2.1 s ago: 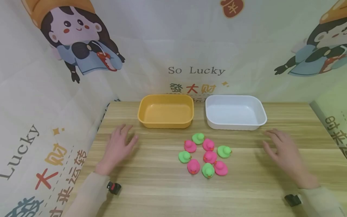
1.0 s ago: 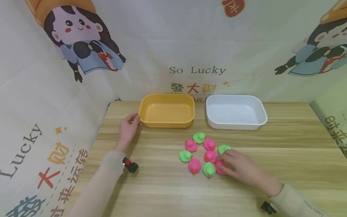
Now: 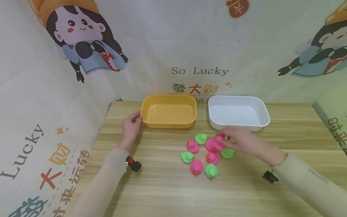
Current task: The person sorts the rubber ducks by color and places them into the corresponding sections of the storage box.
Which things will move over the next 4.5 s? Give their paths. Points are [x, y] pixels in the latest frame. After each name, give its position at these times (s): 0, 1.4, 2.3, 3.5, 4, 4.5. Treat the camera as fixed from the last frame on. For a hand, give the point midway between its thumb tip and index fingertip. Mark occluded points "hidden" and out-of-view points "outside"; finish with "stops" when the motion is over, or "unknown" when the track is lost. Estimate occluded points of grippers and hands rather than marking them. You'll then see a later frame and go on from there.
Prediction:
pink rubber duck: [220, 142] [179, 106] stops
right hand: [210, 139] [173, 104] [174, 106] [197, 130] [205, 149] [203, 155]

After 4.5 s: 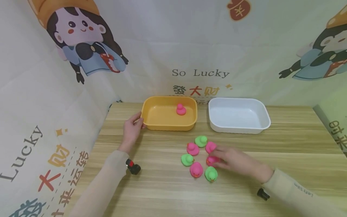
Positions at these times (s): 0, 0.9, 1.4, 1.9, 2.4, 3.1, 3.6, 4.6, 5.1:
pink rubber duck: [212, 161] [212, 161] [210, 155] [201, 137] [191, 118] [180, 105] [171, 105] [172, 113] [171, 113]
right hand: [203, 157] [203, 158] [202, 150] [194, 135] [184, 118] [173, 104] [165, 105] [165, 109] [170, 110]

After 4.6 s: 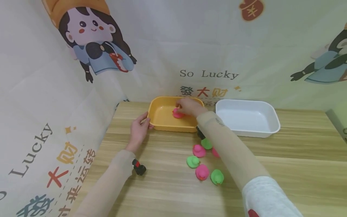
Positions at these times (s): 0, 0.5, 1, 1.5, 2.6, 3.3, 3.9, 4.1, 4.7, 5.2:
pink rubber duck: [215, 153] [215, 153] [215, 153] [215, 153] [218, 150] [218, 150] [220, 143] [218, 138] [202, 119] [189, 110]
right hand: [172, 110] [176, 110] [188, 123] [200, 135] [213, 148] [211, 148] [213, 141] [211, 136] [196, 118] [185, 109]

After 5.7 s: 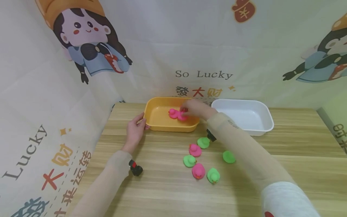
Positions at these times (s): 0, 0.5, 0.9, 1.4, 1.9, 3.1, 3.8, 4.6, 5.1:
pink rubber duck: [195, 151] [195, 151] [195, 151] [195, 151] [195, 151] [194, 149] [193, 144] [176, 111] [175, 113]
right hand: [177, 114] [177, 115] [179, 115] [182, 115] [187, 131] [187, 145] [185, 140] [169, 110] [168, 111]

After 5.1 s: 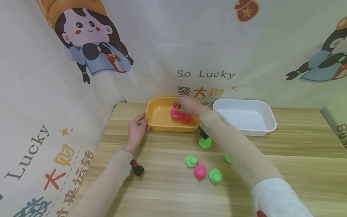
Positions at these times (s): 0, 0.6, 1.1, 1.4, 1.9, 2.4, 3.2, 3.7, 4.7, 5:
right hand: [169, 111] [168, 117] [169, 116] [169, 114] [172, 112] [182, 120] [193, 146] [195, 166] [192, 172] [193, 170]

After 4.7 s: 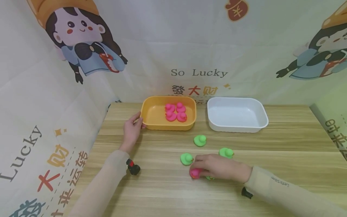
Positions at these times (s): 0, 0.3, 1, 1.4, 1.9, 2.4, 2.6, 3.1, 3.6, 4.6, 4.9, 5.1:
pink rubber duck: [195, 172] [195, 172] [182, 141] [173, 123] [166, 111] [158, 108] [159, 112] [160, 114] stops
right hand: [188, 170] [188, 168] [176, 139] [168, 123] [161, 111] [153, 108] [153, 111] [155, 114] [156, 112] [186, 110] [207, 113] [221, 115]

